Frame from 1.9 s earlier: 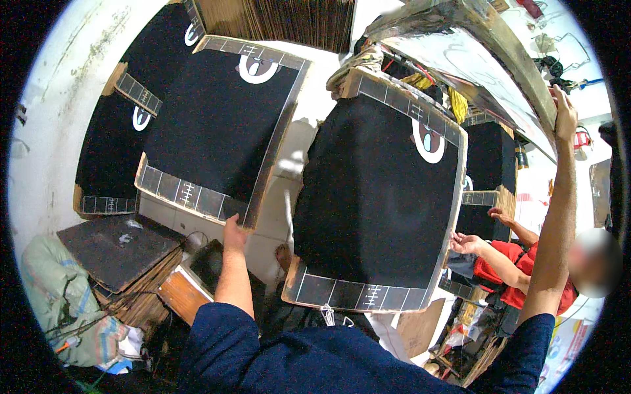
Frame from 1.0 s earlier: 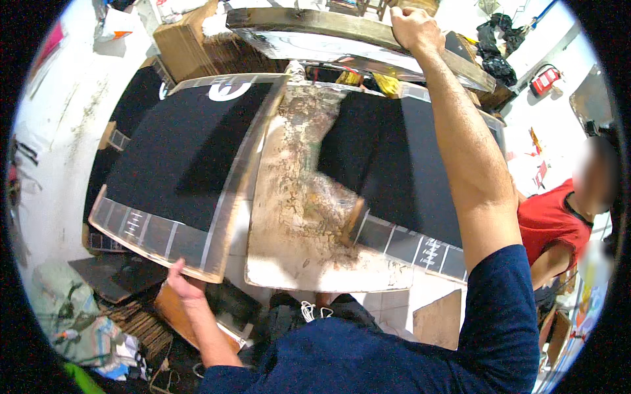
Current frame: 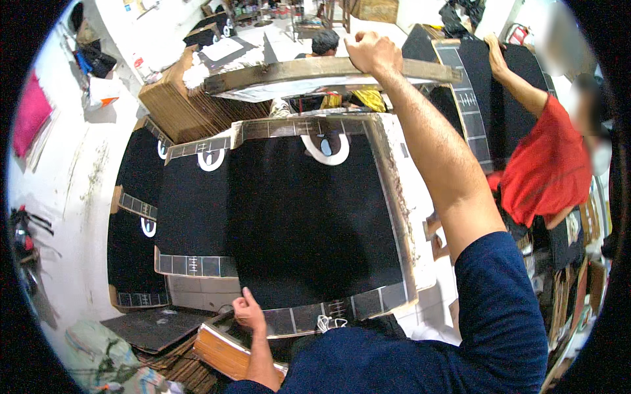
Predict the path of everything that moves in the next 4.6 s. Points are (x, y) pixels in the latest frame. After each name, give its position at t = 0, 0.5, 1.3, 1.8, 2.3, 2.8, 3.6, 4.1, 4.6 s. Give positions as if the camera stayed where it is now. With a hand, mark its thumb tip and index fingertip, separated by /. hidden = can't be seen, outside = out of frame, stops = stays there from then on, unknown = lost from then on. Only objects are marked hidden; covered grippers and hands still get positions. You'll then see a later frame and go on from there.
wooden screen-printing frame: (330, 81) (327, 73) (329, 74) (331, 173) (327, 179) (329, 180) (329, 176) stops
ink squeegee: hidden hidden hidden (344, 117) (339, 121) (345, 132) (350, 159) (348, 140) (339, 125)
board with black printed shirt: (315, 222) (336, 222) (339, 212) (344, 255) stops
left hand: (244, 287)/(245, 300) (285, 290)/(263, 288) (282, 256)/(257, 255) (266, 229)/(283, 231) (308, 252)/(305, 233) (307, 253)/(305, 235) (308, 251)/(306, 233) (305, 240)/(305, 225) (305, 240)/(304, 226)
right hand: (349, 38)/(357, 40) (347, 17)/(357, 26) (351, 34)/(360, 38) (357, 193)/(360, 177) (346, 132)/(345, 118) (356, 142)/(351, 136) (363, 167)/(357, 162) (357, 150)/(355, 139) (348, 131)/(344, 118)

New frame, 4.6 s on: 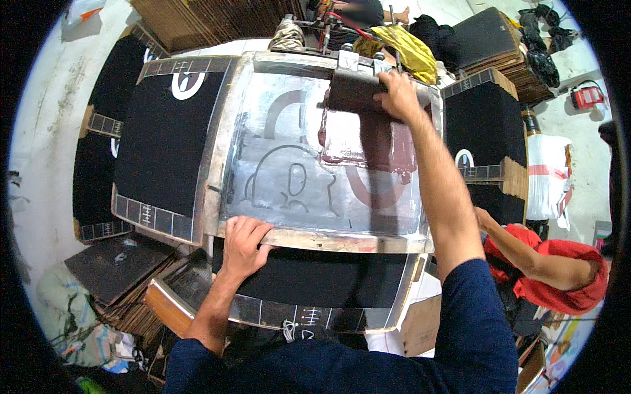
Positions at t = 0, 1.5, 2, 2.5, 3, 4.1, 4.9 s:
wooden screen-printing frame: (325, 156) outside outside (376, 5) (378, 12) outside outside
board with black printed shirt: (170, 148) (173, 143) (143, 143) (152, 237) (260, 219) (319, 220) (323, 212)
left hand: (267, 243)/(269, 226) (189, 225)/(195, 222) (140, 205)/(142, 200) (181, 346)/(175, 320) (292, 339)/(293, 340) (236, 265)/(218, 255) (238, 258)/(215, 249)
right hand: (376, 98)/(377, 78) outside outside outside outside unknown

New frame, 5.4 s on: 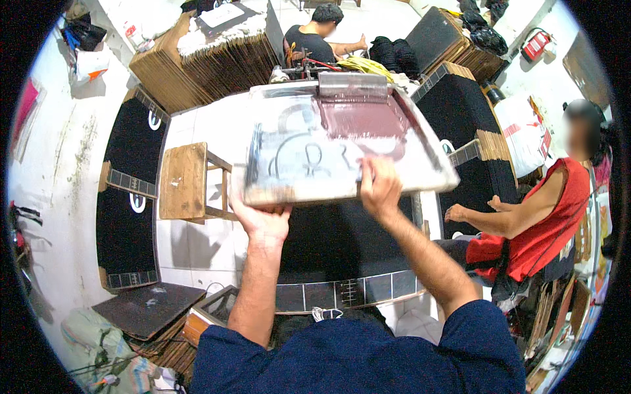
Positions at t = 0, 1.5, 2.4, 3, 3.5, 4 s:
wooden screen-printing frame: (340, 143) (329, 158) stops
ink squeegee: (353, 86) (361, 152) (362, 152) (358, 137) (360, 145) (360, 136)
left hand: (235, 189)/(258, 182) (288, 237)/(291, 219) stops
right hand: (364, 161)/(363, 160) (371, 148)/(365, 141) (370, 157)/(365, 145) (370, 133)/(363, 125) (369, 142)/(364, 136) (368, 136)/(364, 126)

